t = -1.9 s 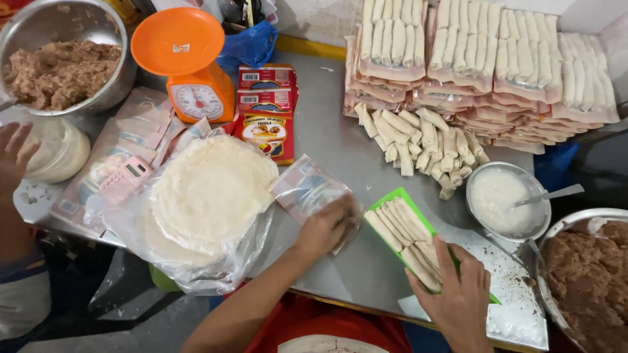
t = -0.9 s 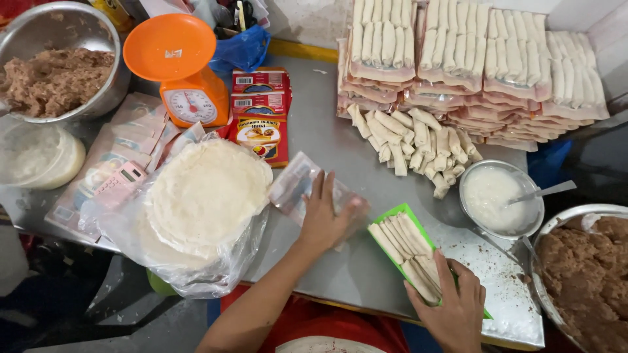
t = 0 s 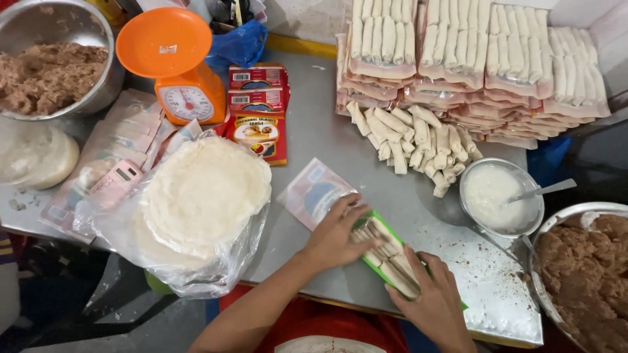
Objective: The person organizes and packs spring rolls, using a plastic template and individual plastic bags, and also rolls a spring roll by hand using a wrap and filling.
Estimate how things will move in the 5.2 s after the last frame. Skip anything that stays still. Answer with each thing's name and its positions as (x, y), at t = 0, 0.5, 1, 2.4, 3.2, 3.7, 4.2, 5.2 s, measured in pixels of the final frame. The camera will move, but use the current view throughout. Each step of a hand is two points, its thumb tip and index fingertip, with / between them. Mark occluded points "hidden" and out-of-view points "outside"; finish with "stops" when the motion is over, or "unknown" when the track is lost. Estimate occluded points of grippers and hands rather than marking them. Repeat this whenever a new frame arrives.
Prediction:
green plastic template: (402, 260) (394, 254) (389, 251) (395, 245) (433, 231) (334, 203) stops
printed plastic bag: (324, 201) (317, 194) (319, 194) (341, 207) (382, 251) (340, 228) (155, 19) (153, 43)
batch of arranged spring rolls: (388, 253) (377, 248) (372, 243) (338, 204) (382, 251) (340, 228) (157, 19) (157, 41)
left hand: (380, 245)/(369, 207) (355, 209)/(360, 202) (361, 216)/(361, 201) (380, 229)/(392, 213) (383, 268)/(387, 248) (327, 202)/(344, 199) (94, 5)/(96, 17) (82, 42)/(64, 39)
right hand: (390, 287)/(406, 248) (392, 283)/(399, 247) (388, 278)/(395, 246) (398, 271)/(437, 218) (443, 239)/(433, 242) (396, 258)/(418, 235) (388, 282)/(407, 259) (392, 281)/(409, 261)

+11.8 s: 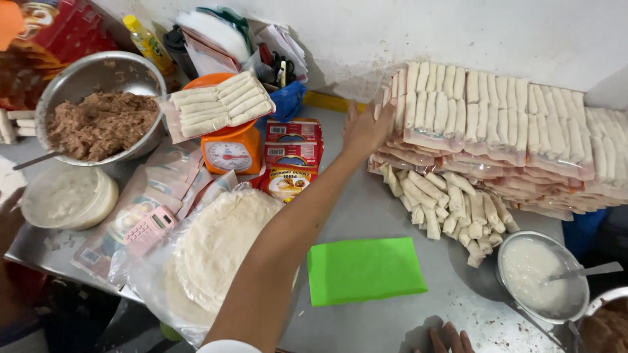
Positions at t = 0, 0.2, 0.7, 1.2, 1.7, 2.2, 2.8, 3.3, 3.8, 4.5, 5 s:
green plastic template: (365, 271) (365, 271) (365, 271) (357, 187) (342, 179) stops
single spring roll wrapper: hidden hidden hidden hidden (248, 260) (408, 288) (387, 306) (388, 305) stops
metal fork: (537, 327) (537, 327) (537, 327) (537, 327) (537, 327) (537, 327) (537, 327) (537, 327) (537, 327) outside outside
left hand: (391, 100)/(374, 100) (337, 103)/(324, 81) (138, 114)/(151, 126) (223, 233)/(216, 219) (265, 323)/(297, 308) (411, 345)/(409, 322) outside/(388, 344) (383, 352)/(393, 352) stops
right hand: (418, 348)/(434, 329) (413, 345)/(426, 327) (417, 337)/(431, 320) (376, 224)/(378, 221) (289, 300)/(290, 300) (504, 299)/(518, 271) (408, 316)/(424, 275) (391, 303)/(395, 269) (464, 322)/(479, 299) outside outside

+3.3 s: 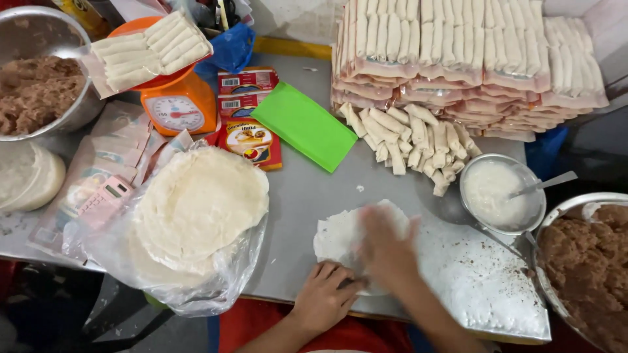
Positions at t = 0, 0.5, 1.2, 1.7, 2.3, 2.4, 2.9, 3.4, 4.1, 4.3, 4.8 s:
single spring roll wrapper: (361, 243) (365, 243) (366, 243) (365, 242) (366, 241) (366, 239) (363, 243) (384, 227) (369, 226) (375, 228) (376, 226)
metal fork: (503, 244) (503, 244) (616, 291) (502, 276) (389, 261) (387, 260) (380, 256) (425, 255) (496, 253) stops
left hand: (358, 286)/(366, 284) (357, 287)/(365, 282) (356, 288)/(365, 282) (356, 287)/(363, 282) (354, 285)/(362, 282) (355, 285)/(362, 282) (352, 286)/(362, 282) (374, 228)/(369, 215) (358, 245)/(370, 243) (356, 245)/(363, 234) (342, 233)/(348, 228)
right hand: (364, 242)/(367, 210) (433, 249)/(447, 226) (608, 322)/(606, 302) (573, 313)/(575, 283) (444, 281)/(405, 260) (440, 273)/(401, 256) (438, 274)/(401, 258) unknown

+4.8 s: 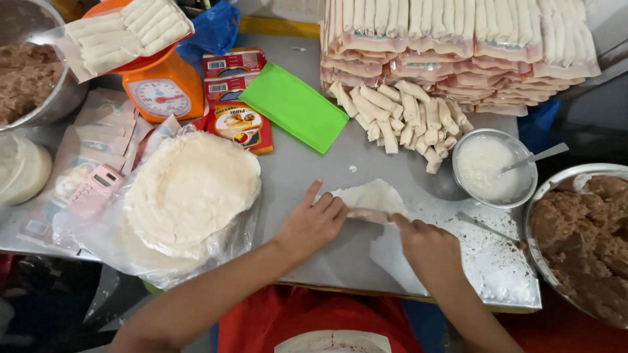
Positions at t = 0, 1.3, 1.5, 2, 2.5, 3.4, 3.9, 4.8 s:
printed plastic bag: (124, 34) (124, 34) (124, 34) (124, 34) (124, 34) (124, 34) (127, 33) (218, 152)
batch of arranged spring rolls: (127, 32) (127, 32) (127, 32) (127, 32) (127, 32) (127, 32) (127, 31) (219, 150)
single spring roll wrapper: (369, 204) (366, 224) (366, 224) (367, 223) (365, 215) (365, 208) stops
left hand: (335, 213)/(341, 208) (358, 230)/(359, 232) (355, 246)/(359, 228) (355, 225)/(353, 226) (357, 209)/(357, 209) (269, 188)/(268, 160) (44, 30)/(87, 73) (173, 94)/(192, 120)
right hand: (411, 232)/(395, 219) (372, 234)/(366, 232) (369, 250)/(367, 229) (380, 230)/(372, 226) (381, 215)/(374, 212) (387, 247)/(408, 218) (392, 258)/(406, 234) (391, 253)/(396, 237)

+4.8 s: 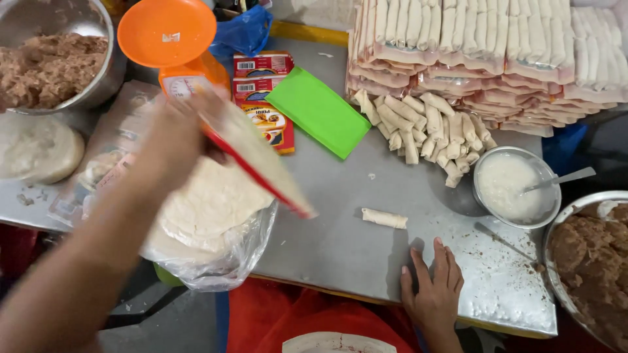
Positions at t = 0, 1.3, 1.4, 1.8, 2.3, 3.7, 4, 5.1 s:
printed plastic bag: (250, 152) (328, 197) (328, 196) (328, 193) (326, 189) (326, 191) (326, 190) (329, 211)
batch of arranged spring rolls: (252, 150) (328, 195) (328, 194) (328, 192) (326, 189) (326, 191) (326, 190) (329, 208)
left hand: (217, 94)/(231, 119) (336, 235)/(319, 202) (335, 236)/(321, 201) (343, 226)/(320, 195) (340, 221)/(333, 191) (340, 224)/(336, 192) (340, 225)/(337, 193) (307, 276)/(311, 263)
right hand: (407, 267)/(413, 251) (352, 244)/(347, 248) (356, 240)/(353, 245) (357, 236)/(358, 224) (352, 236)/(356, 233) (354, 236)/(358, 229) (356, 228)/(362, 215) (330, 270)/(331, 231)

